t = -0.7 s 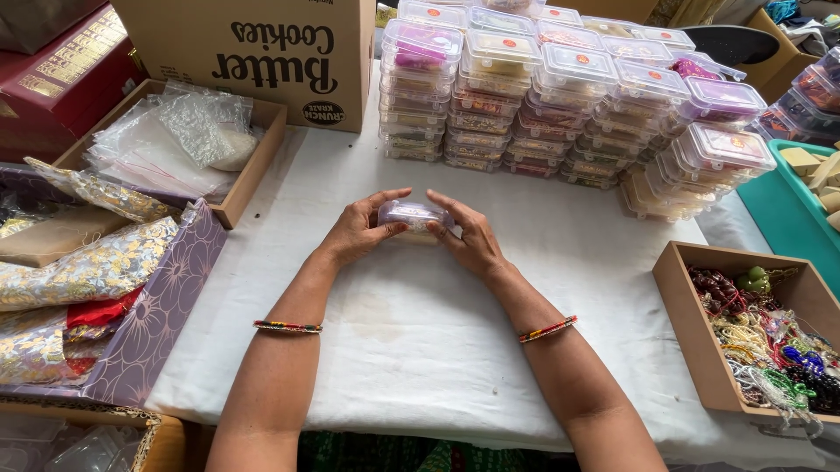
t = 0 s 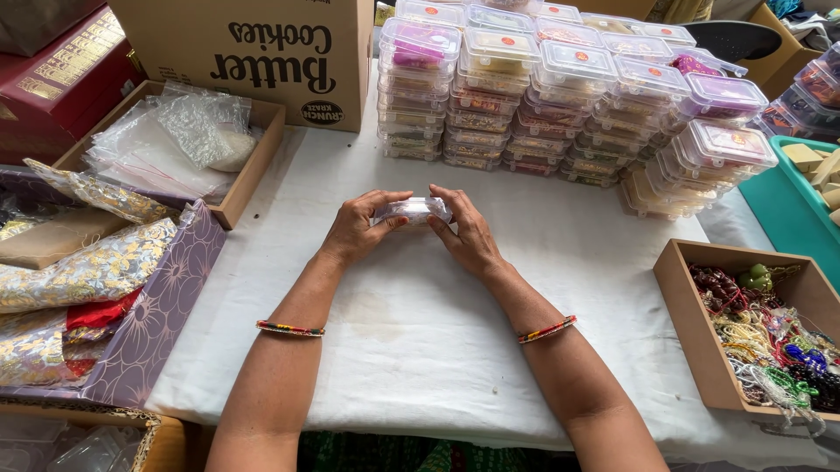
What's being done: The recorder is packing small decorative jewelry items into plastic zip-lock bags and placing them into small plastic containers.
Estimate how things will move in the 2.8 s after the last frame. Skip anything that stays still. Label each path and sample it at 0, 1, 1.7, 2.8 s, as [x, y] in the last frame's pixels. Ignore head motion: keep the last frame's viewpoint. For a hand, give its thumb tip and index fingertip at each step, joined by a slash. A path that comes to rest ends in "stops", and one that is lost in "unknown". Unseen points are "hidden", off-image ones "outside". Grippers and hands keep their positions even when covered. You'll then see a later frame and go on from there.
left hand: [409, 225]/[413, 198] [402, 233]/[407, 205] [412, 230]/[418, 195] [425, 241]/[407, 168]
right hand: [428, 218]/[430, 188] [420, 241]/[434, 189] [426, 227]/[432, 191] [420, 231]/[407, 207]

